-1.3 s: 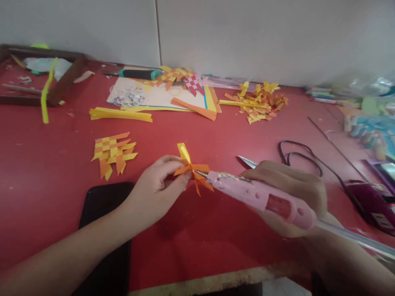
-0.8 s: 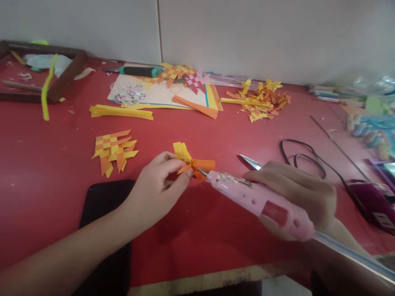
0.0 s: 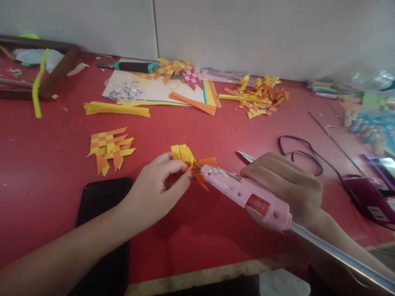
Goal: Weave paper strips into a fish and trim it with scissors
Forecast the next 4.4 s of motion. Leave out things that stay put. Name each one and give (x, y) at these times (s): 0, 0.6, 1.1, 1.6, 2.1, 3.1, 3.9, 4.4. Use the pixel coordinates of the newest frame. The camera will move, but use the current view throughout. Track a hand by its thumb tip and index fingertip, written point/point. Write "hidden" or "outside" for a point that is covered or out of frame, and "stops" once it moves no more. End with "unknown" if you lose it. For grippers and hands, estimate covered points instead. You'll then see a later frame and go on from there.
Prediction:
yellow and orange woven paper fish: (190, 163) (190, 163) (189, 160) (189, 159) (190, 162) (188, 153) (207, 181) (204, 186)
pink hot glue gun: (247, 196) (248, 196) (248, 199) (247, 200) (249, 198) (244, 144) (248, 146) (248, 146)
left hand: (188, 171)/(183, 187) (189, 171)/(186, 185) (189, 167)/(182, 182) (187, 166)/(184, 180) (188, 171)/(187, 183) (183, 169)/(188, 169) (209, 200)/(199, 181) (208, 196)/(200, 181)
right hand: (248, 177)/(246, 187) (248, 179)/(250, 190) (246, 181)/(251, 195) (247, 183)/(248, 193) (248, 182)/(254, 196) (263, 152)/(253, 139) (212, 189)/(212, 192) (208, 194)/(212, 199)

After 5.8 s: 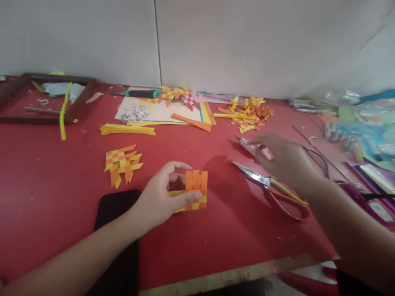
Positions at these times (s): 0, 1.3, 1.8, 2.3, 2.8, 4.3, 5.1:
yellow and orange woven paper fish: (193, 192) (203, 188) (202, 192) (199, 196) (213, 168) (235, 153) (250, 144)
left hand: (204, 192)/(189, 174) (182, 169)/(187, 169) (190, 176)/(191, 181) (208, 199)/(203, 192) (181, 164)/(180, 156) (215, 165)/(207, 146) (221, 151)/(217, 133)
right hand: (257, 150)/(247, 148) (212, 184)/(217, 195) (211, 189)/(216, 199) (207, 192)/(208, 199) (225, 165)/(231, 180) (249, 155)/(251, 167) (263, 146)/(266, 159)

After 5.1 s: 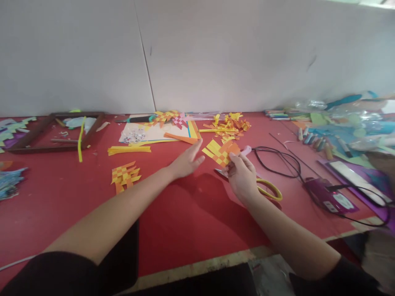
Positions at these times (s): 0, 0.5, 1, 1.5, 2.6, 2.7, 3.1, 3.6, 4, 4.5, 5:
yellow and orange woven paper fish: (221, 153) (223, 153) (196, 171) (178, 173) (166, 168) (167, 169) (168, 170) (169, 170) (166, 171) stops
scissors with yellow and red handles: (259, 186) (259, 186) (259, 186) (249, 186) (214, 181) (214, 180) (214, 183) (215, 185) (222, 195) stops
left hand: (203, 160)/(201, 146) (196, 135)/(199, 135) (201, 180)/(198, 177) (181, 177)/(179, 179) (168, 164)/(166, 169) (168, 165)/(167, 170) (168, 167)/(165, 176) (169, 167)/(167, 172) (168, 165)/(162, 168) stops
right hand: (229, 154)/(235, 164) (232, 153)/(237, 163) (219, 176)/(217, 176) (268, 202)/(252, 187) (209, 188)/(214, 180) (209, 188)/(214, 180) (213, 187)/(214, 181) (207, 191)/(220, 189) (211, 206)/(226, 205) (210, 204)/(223, 208) (210, 207)/(225, 207)

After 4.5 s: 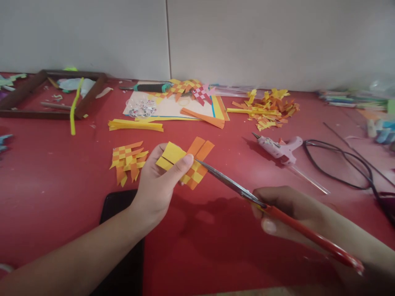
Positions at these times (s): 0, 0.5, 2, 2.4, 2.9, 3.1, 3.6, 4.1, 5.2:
yellow and orange woven paper fish: (188, 162) (188, 162) (188, 163) (189, 164) (187, 163) (185, 161) (198, 160) (194, 157) (185, 163)
scissors with yellow and red handles: (260, 204) (260, 204) (254, 200) (253, 200) (253, 200) (259, 188) (257, 168) (262, 165) (252, 179)
left hand: (191, 154)/(179, 154) (190, 154)/(179, 153) (193, 155)/(180, 153) (193, 156)/(181, 152) (192, 155)/(180, 152) (188, 150)/(177, 152) (200, 165)/(181, 147) (193, 156)/(183, 157) (182, 149)/(178, 158)
right hand: (256, 222)/(266, 224) (251, 223)/(268, 223) (247, 219)/(266, 218) (245, 217)/(266, 218) (245, 223)/(268, 217) (249, 201)/(268, 209) (246, 180)/(271, 187) (248, 178)/(271, 181) (244, 195)/(268, 194)

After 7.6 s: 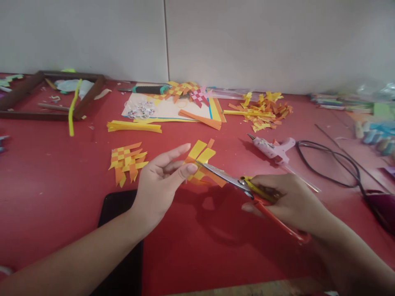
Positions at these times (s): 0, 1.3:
yellow and orange woven paper fish: (200, 163) (190, 164)
scissors with yellow and red handles: (246, 187) (263, 168)
right hand: (239, 204)/(267, 201) (249, 181)/(264, 184)

